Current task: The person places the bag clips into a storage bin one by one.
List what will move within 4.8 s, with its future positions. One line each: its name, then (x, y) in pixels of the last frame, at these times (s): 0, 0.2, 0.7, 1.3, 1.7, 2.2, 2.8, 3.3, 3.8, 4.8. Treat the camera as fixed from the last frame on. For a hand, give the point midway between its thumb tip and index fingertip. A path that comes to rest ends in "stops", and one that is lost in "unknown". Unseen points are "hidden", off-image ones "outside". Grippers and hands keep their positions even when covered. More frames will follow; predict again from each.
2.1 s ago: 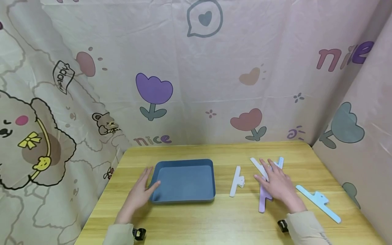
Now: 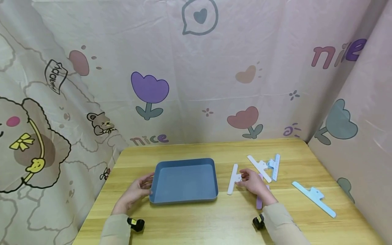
blue-gray tray: (184, 181) (185, 181) (184, 181) (190, 182) (196, 183) stops
white bag clip: (234, 178) (234, 178) (234, 179) (239, 174) (228, 173) (205, 174) (188, 179) (178, 185) (175, 185) (171, 186)
left hand: (148, 185) (148, 185) (148, 184) (153, 184) (158, 185) stops
right hand: (236, 180) (236, 180) (236, 182) (241, 175) (230, 174) (205, 175) (187, 179) (177, 185) (173, 186) (172, 184)

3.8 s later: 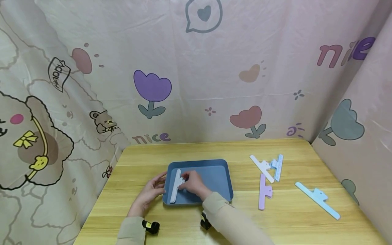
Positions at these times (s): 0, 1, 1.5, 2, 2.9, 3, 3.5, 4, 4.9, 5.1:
right hand: (175, 185) (174, 183) (194, 170) (229, 169) (273, 180) (273, 183) (270, 190) (270, 194) stops

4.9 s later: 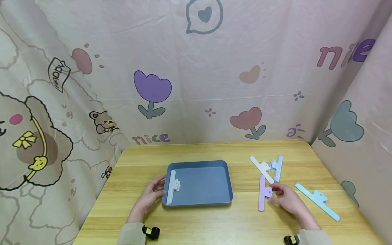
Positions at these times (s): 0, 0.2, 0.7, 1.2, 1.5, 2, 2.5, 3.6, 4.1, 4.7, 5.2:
purple bag clip: (263, 193) (263, 192) (264, 193) (264, 194) (264, 191) (257, 182) (242, 168) (206, 173) (193, 179) (186, 183) (183, 184)
right hand: (268, 195) (267, 195) (267, 196) (267, 196) (266, 193) (258, 184) (245, 169) (206, 173) (192, 180) (185, 183) (182, 185)

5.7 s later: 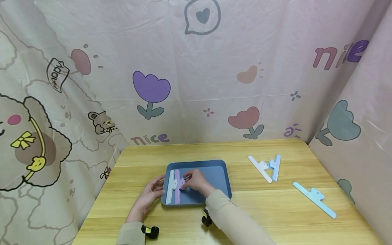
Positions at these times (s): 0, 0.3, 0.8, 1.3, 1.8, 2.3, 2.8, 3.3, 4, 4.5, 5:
white bag clip: (261, 168) (261, 168) (261, 168) (261, 168) (261, 168) (261, 168) (260, 166) (255, 168) stops
right hand: (178, 185) (178, 185) (184, 179) (202, 170) (232, 163) (256, 160) (261, 163) (259, 168) (257, 171) stops

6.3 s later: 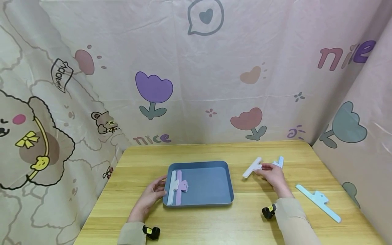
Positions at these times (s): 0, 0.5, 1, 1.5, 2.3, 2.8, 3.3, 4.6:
white bag clip: (253, 167) (249, 162) (240, 155) (222, 159) (200, 175) (194, 180) (191, 184) (189, 187)
right hand: (256, 169) (252, 164) (243, 157) (223, 160) (199, 174) (193, 180) (190, 183) (199, 174)

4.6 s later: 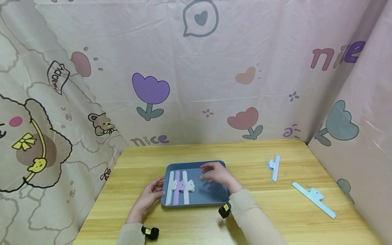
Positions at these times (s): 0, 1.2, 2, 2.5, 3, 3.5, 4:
large light blue bag clip: (314, 199) (314, 199) (314, 199) (310, 199) (295, 194) (279, 191) (274, 189)
right hand: (196, 174) (260, 165) (313, 174) (317, 182) (303, 184) (286, 185) (278, 188)

